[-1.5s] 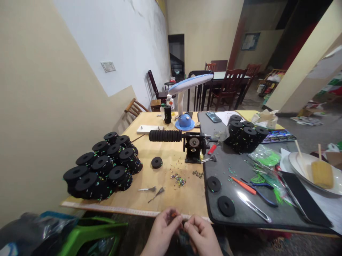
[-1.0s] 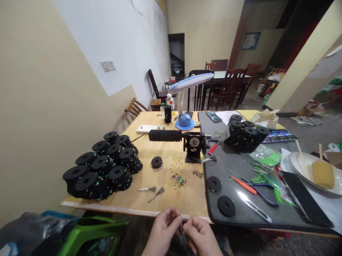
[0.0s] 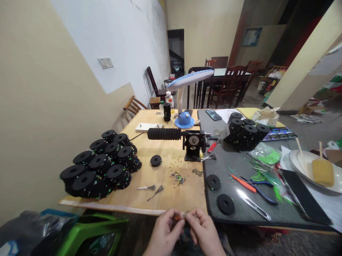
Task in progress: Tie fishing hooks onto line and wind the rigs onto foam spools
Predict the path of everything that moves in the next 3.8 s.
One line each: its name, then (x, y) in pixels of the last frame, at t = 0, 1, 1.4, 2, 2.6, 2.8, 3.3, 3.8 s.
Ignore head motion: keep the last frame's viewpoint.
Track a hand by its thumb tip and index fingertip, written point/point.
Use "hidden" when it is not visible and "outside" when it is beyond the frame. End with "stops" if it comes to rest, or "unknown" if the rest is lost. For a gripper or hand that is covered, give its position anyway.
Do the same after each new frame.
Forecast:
wire threader bundle with orange beads: (173, 219) (173, 217) (168, 211) (168, 220) (161, 216) (161, 217) hidden hidden
left hand: (185, 219)/(183, 224) (185, 220)/(185, 219) (178, 205)/(176, 211) (185, 219)/(184, 220) (178, 211)/(176, 217) (178, 212)/(177, 219) (163, 199)/(167, 184) (157, 175)/(161, 167)
right hand: (187, 212)/(188, 222) (183, 218)/(187, 227) (186, 226)/(190, 230) (188, 218)/(191, 228) (196, 207)/(192, 209) (186, 212)/(183, 201) (184, 211)/(189, 218) (193, 210)/(194, 216)

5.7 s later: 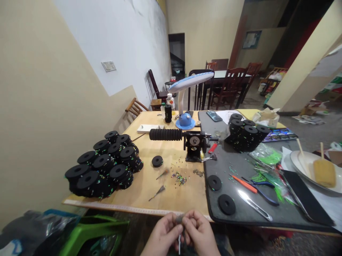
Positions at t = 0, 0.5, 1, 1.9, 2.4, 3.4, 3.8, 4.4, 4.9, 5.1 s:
white-stemmed threader bundle with gray beads: (180, 225) (178, 226) (175, 225) (175, 225) (177, 228) (177, 230) (174, 228) (170, 217) (167, 221) (170, 224)
left hand: (184, 225)/(184, 226) (183, 223)/(181, 227) (182, 222)/(179, 228) (186, 223)/(180, 230) (186, 227)/(181, 232) (187, 234)/(183, 235) (189, 228)/(185, 234) (179, 213)/(177, 220) (177, 221)/(177, 225) (183, 226)/(181, 223)
right hand: (184, 216)/(184, 225) (185, 218)/(185, 226) (187, 224)/(188, 235) (186, 224)/(187, 235) (186, 221)/(185, 229) (190, 216)/(190, 225) (188, 220)/(188, 227) (185, 236)/(189, 239) (186, 225)/(191, 234) (186, 228)/(191, 236)

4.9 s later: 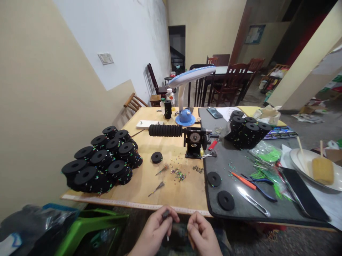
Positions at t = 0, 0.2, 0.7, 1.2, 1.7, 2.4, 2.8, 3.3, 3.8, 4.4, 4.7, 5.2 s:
white-stemmed threader bundle with gray beads: (166, 217) (169, 219) (169, 218) (170, 218) (175, 218) (177, 221) (175, 219) (173, 217) (172, 215) (174, 215) (176, 218) (178, 219)
left hand: (176, 216)/(177, 220) (183, 221)/(181, 219) (182, 219)/(178, 226) (180, 220)/(178, 227) (181, 218)/(180, 217) (185, 220)/(181, 225) (183, 217)/(180, 221) (184, 214)/(178, 219) (182, 214)/(177, 220) (182, 216)/(178, 222) (182, 219)/(180, 226) (184, 220)/(182, 227)
right hand: (186, 220)/(191, 229) (185, 223)/(190, 231) (187, 222)/(186, 219) (180, 226)/(182, 231) (187, 210)/(188, 219) (184, 213)/(184, 222) (184, 213)/(184, 221) (185, 219)/(187, 229) (184, 221)/(186, 231) (184, 219)/(186, 229) (185, 216)/(183, 224) (186, 215)/(186, 225)

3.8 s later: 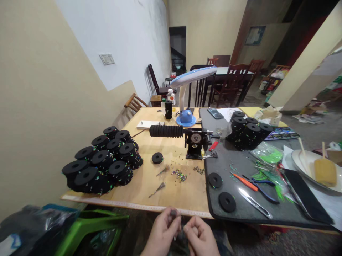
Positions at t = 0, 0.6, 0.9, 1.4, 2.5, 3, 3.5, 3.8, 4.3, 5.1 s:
white-stemmed threader bundle with gray beads: (173, 217) (175, 216) (177, 220) (178, 221) (178, 220) (179, 224) (178, 223) (176, 223) (173, 214) (171, 221)
left hand: (183, 216)/(178, 221) (183, 218)/(179, 224) (183, 220)/(181, 228) (185, 222)/(183, 229) (186, 220)/(185, 227) (189, 228)/(185, 229) (187, 229)/(186, 230) (187, 225)/(186, 228) (181, 213)/(183, 214) (182, 229)/(182, 222)
right hand: (185, 223)/(187, 233) (185, 221)/(187, 231) (186, 218)/(184, 226) (187, 217)/(186, 226) (186, 218)/(188, 226) (191, 212)/(191, 222) (191, 213)/(192, 223) (188, 215)/(190, 224) (184, 227)/(189, 231) (187, 225)/(192, 234)

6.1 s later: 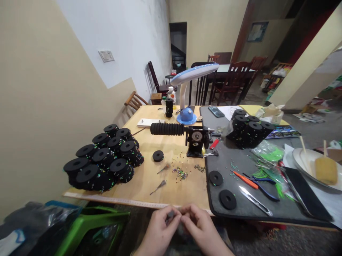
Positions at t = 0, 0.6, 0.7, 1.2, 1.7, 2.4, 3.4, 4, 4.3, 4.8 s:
white-stemmed threader bundle with gray beads: (170, 215) (156, 179) stops
left hand: (182, 214)/(181, 224) (161, 181)/(159, 176) (161, 181)/(159, 175) (170, 180)/(172, 178) (195, 169)/(199, 171) (192, 193)/(188, 197) (183, 200)/(184, 201) stops
right hand: (180, 216)/(178, 216) (192, 207)/(195, 215) (195, 206)/(196, 213) (200, 203)/(200, 210) (208, 207)/(207, 214) (197, 209)/(197, 216) (183, 209)/(184, 217) stops

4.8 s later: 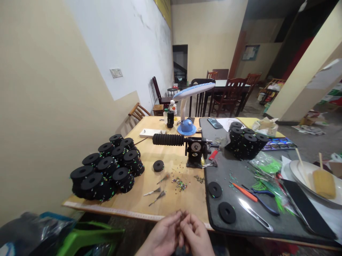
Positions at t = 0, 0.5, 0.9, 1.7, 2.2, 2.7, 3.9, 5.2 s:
white-stemmed threader bundle with gray beads: (154, 191) (154, 191) (154, 191) (154, 191) hidden hidden (156, 190) (177, 224)
left hand: (183, 212)/(184, 214) (184, 213)/(186, 215) (184, 213)/(187, 218) (180, 202)/(176, 209) (160, 191)/(158, 196) (161, 190)/(158, 197) (157, 192)/(158, 189) (182, 223)/(175, 227)
right hand: (182, 219)/(183, 229) (182, 219)/(183, 229) (184, 216)/(183, 225) (180, 217)/(182, 227) (191, 212)/(191, 221) (198, 209)/(196, 215) (182, 210)/(186, 220) (181, 216)/(183, 224)

